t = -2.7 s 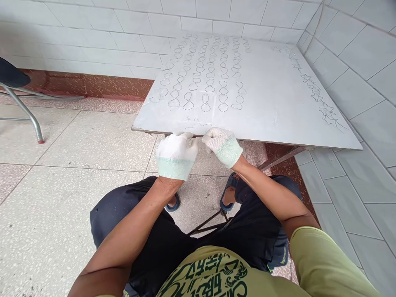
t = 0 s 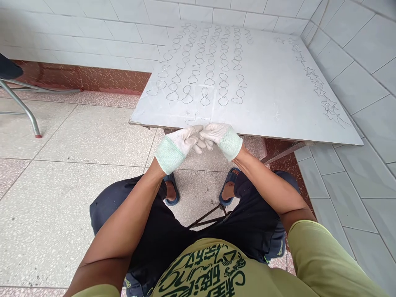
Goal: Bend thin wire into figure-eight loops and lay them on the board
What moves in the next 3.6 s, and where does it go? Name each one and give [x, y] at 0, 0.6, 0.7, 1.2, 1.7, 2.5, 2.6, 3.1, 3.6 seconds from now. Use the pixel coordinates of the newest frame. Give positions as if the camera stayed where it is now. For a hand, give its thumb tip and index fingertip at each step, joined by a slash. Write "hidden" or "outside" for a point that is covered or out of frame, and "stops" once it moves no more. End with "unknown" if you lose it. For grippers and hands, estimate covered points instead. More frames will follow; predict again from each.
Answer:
left hand: [199, 138]/[205, 128] [191, 134]/[193, 140] [192, 131]/[193, 138] [190, 131]/[194, 133] [195, 133]/[198, 138] [195, 129]/[192, 134] [196, 130]/[192, 134] [198, 131]/[193, 140] [202, 131]/[196, 141]

